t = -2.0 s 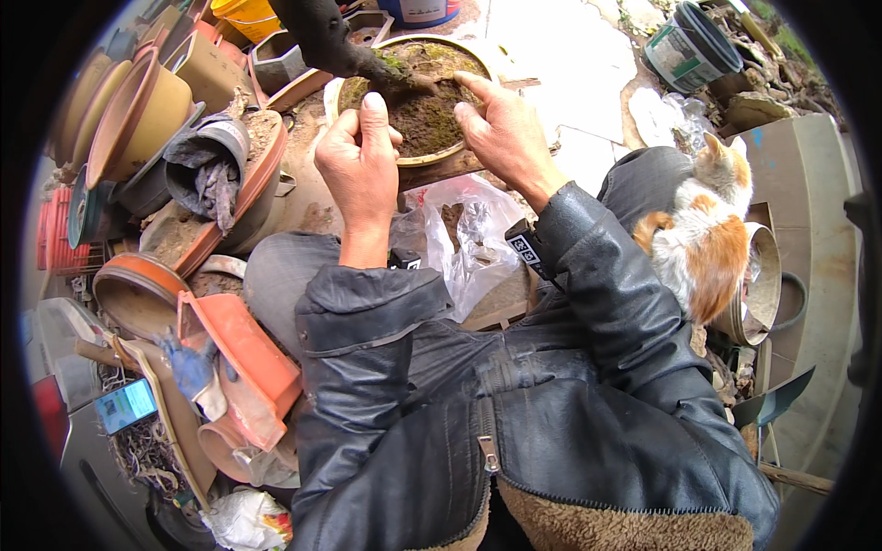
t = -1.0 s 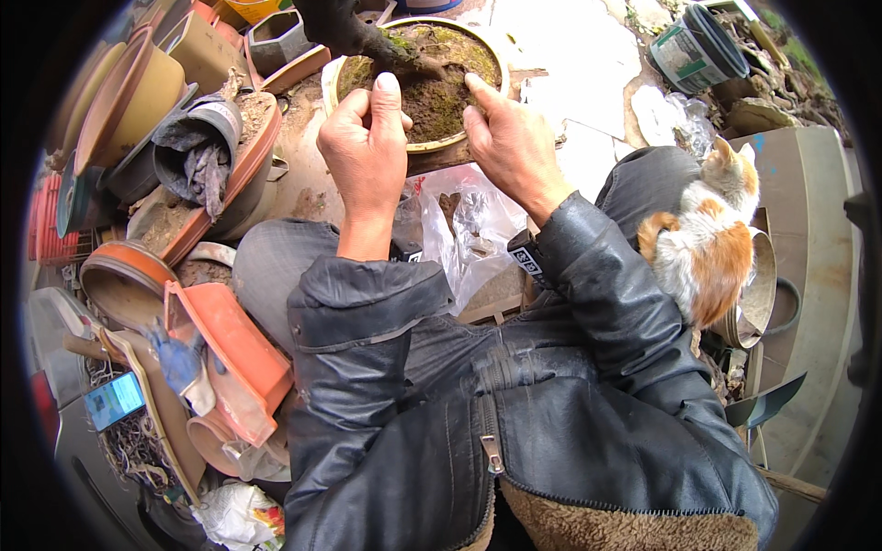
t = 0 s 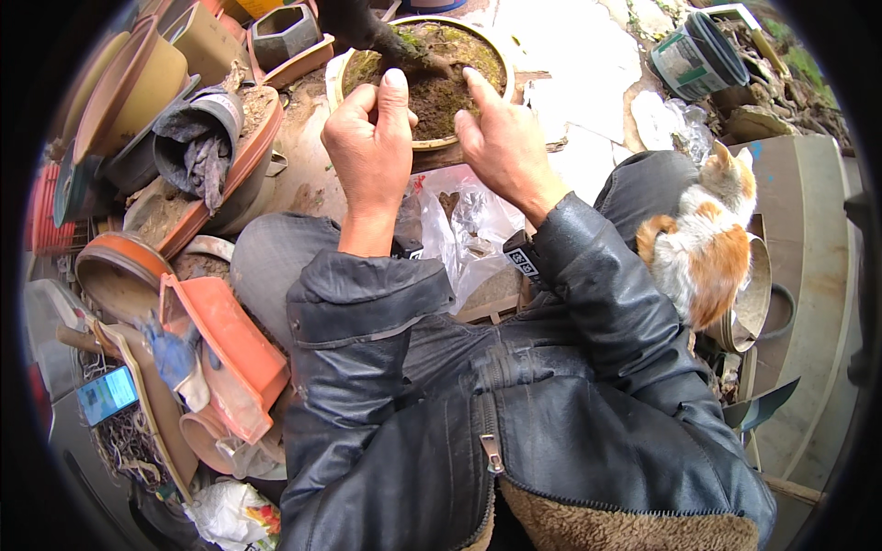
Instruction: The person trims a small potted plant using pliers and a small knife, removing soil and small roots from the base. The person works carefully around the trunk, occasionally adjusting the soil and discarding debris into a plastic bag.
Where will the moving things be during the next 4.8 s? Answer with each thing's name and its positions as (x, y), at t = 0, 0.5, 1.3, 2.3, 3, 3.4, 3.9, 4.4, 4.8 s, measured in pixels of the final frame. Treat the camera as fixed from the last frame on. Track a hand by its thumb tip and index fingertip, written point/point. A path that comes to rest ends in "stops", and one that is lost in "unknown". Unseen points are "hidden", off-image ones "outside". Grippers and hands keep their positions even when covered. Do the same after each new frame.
right hand: (463, 113)/(471, 75) (462, 116)/(469, 78) (479, 97)/(476, 78) (482, 99)/(473, 77) (476, 106)/(466, 77) (481, 105)/(490, 111) (440, 85)/(445, 83) (424, 43)/(434, 39) (425, 41)/(430, 43)

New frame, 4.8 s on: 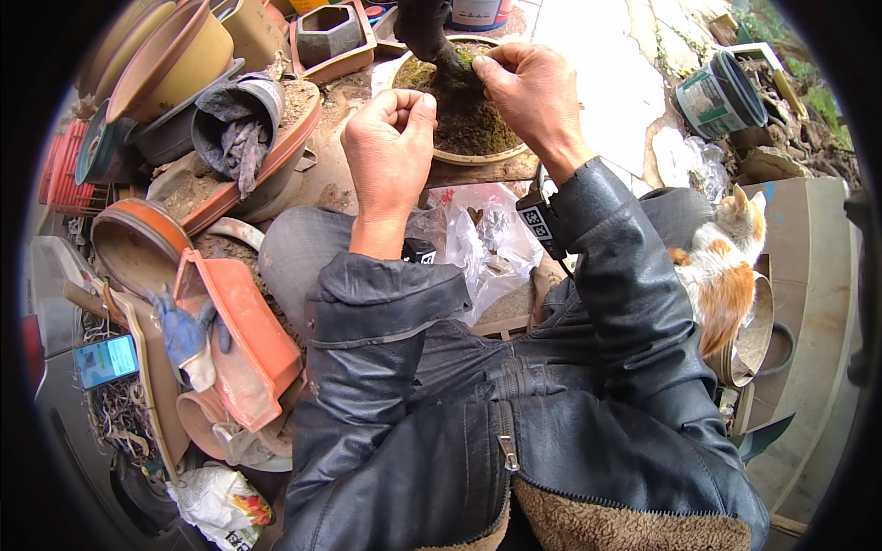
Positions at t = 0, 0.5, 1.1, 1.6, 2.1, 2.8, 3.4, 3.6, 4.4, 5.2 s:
translucent plastic bag of soil: (484, 245) (484, 245) (484, 245) (484, 245) (484, 245) (484, 245) (458, 249) (489, 223) (468, 236) (454, 213)
left hand: (430, 101)/(428, 106) (430, 101)/(427, 106) (430, 101)/(425, 105) (430, 100)/(425, 102) (429, 100)/(425, 104) (406, 84)/(404, 88) (405, 162)/(398, 152) (481, 272)/(487, 225) (442, 247)/(436, 242) (431, 228)/(426, 221)
right hand: (477, 61)/(480, 63) (483, 63)/(483, 59) (474, 59)/(490, 64) (474, 58)/(488, 68) (477, 59)/(482, 66) (523, 82)/(523, 86) (489, 255)/(488, 248) (449, 279)/(442, 264) (480, 258)/(481, 258) (469, 229)/(472, 229)

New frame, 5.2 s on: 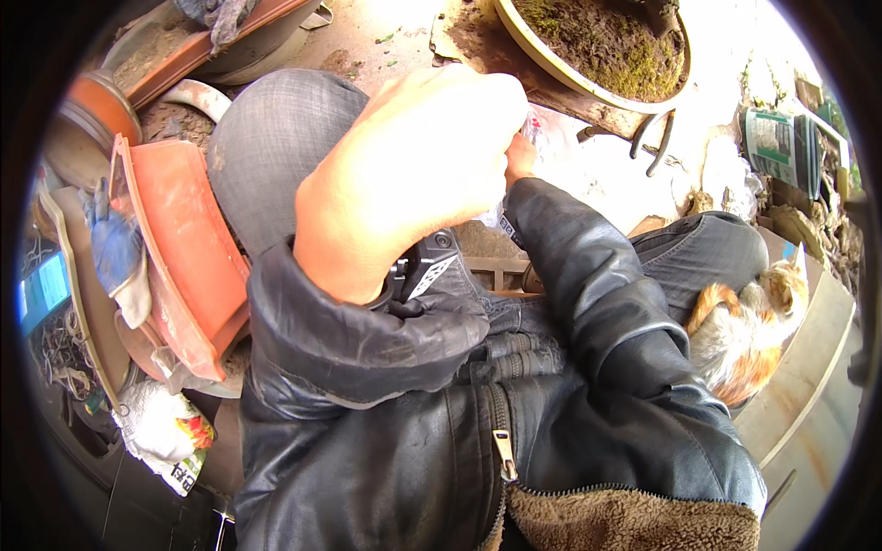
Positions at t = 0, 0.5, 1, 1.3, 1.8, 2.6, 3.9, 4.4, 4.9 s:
translucent plastic bag of soil: (540, 149) (546, 147) (526, 171) (518, 178) (529, 192) (538, 190) (544, 196) (530, 189) (534, 174)
left hand: (494, 154)/(489, 141) (499, 152)/(495, 142) (491, 145)/(492, 129) (488, 132)/(485, 111) (552, 76)/(540, 61) (485, 156)/(503, 141) (519, 167)/(536, 150) (510, 147)/(524, 125) (506, 131)/(514, 104)
right hand: (490, 146)/(492, 146) (485, 144)/(484, 144) (498, 140)/(502, 143) (513, 149)/(509, 155) (597, 155)/(579, 152) (489, 152)/(489, 144) (538, 176)/(539, 174) (506, 155)/(495, 143) (514, 158)/(510, 154)

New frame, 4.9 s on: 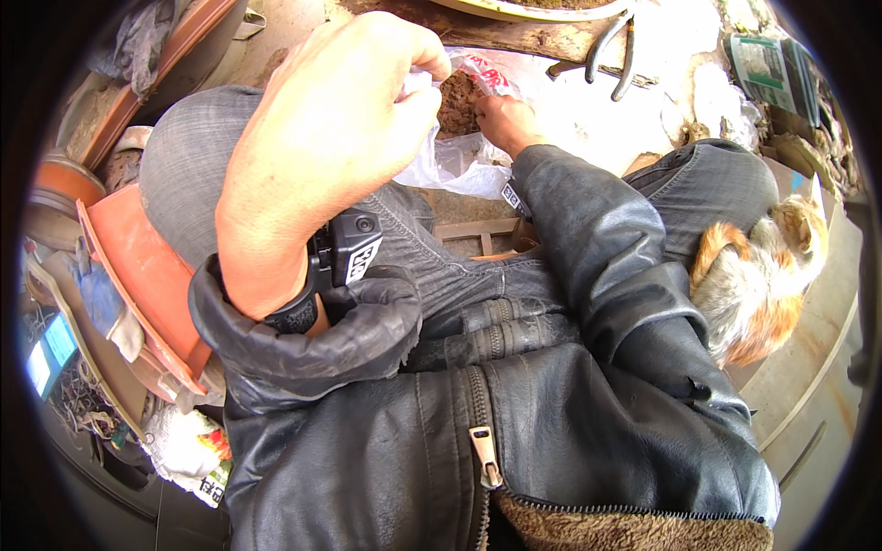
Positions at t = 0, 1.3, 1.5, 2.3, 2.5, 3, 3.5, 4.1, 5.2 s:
translucent plastic bag of soil: (462, 127) (467, 138) (465, 134) (458, 142) (463, 138) (489, 152) stops
small brown soil clump: hidden hidden hidden hidden (489, 93) (563, 88) outside outside hidden
left hand: (416, 88)/(426, 56) (424, 88)/(430, 64) (421, 89)/(429, 67) (430, 85)/(440, 58) (434, 85)/(434, 54) (533, 88)/(546, 66) (496, 35)/(499, 20) (500, 45)/(501, 25) (502, 49)/(503, 28)
right hand: (482, 116)/(479, 113) (471, 116)/(472, 120) (471, 117)/(472, 119) (464, 114)/(472, 113) (493, 101)/(492, 107) (581, 99)/(562, 91) outside outside outside

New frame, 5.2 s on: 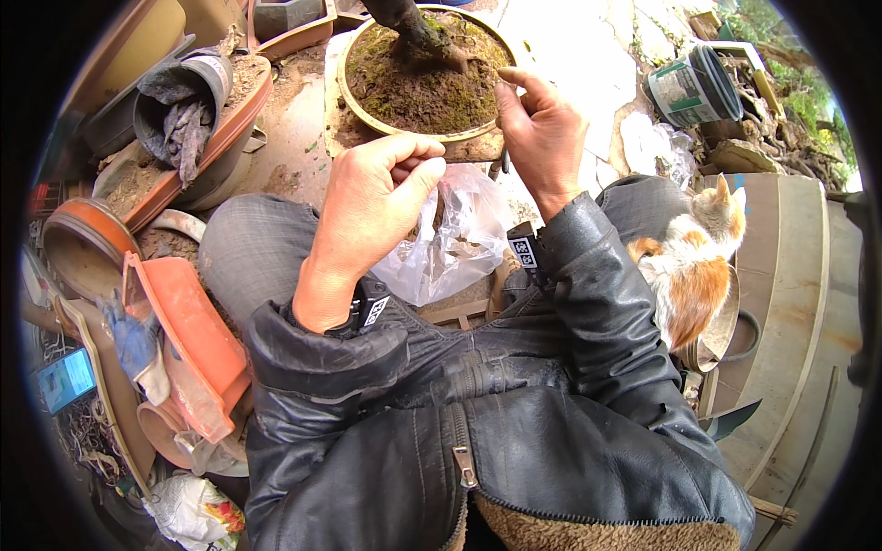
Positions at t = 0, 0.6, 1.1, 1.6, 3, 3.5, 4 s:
right hand: (498, 86)/(500, 75) (497, 77)/(498, 75) (484, 75)/(487, 75) (489, 73)/(490, 76) (481, 89)/(481, 74) (484, 90)/(484, 75) (503, 95)/(502, 73)

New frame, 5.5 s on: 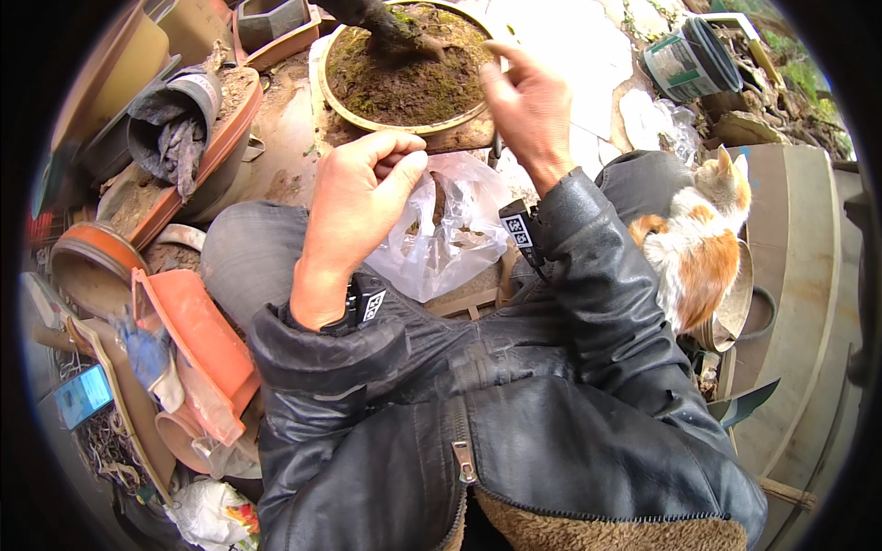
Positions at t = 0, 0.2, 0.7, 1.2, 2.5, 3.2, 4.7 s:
black-handled pliers: hidden (513, 120) (520, 114) (490, 151) (483, 82) (497, 104) (500, 95)
left hand: (421, 158)/(420, 145) (419, 160)/(418, 146) (435, 142)/(435, 133) (494, 107)/(496, 120) (407, 81)/(391, 29) (402, 80)/(388, 28) (400, 82)/(387, 32)
right hand: (495, 70)/(494, 51) (514, 92)/(537, 74) (506, 109)/(530, 96) (467, 179)/(480, 129) (482, 102)/(482, 77) (490, 121)/(492, 82) (499, 117)/(499, 76)

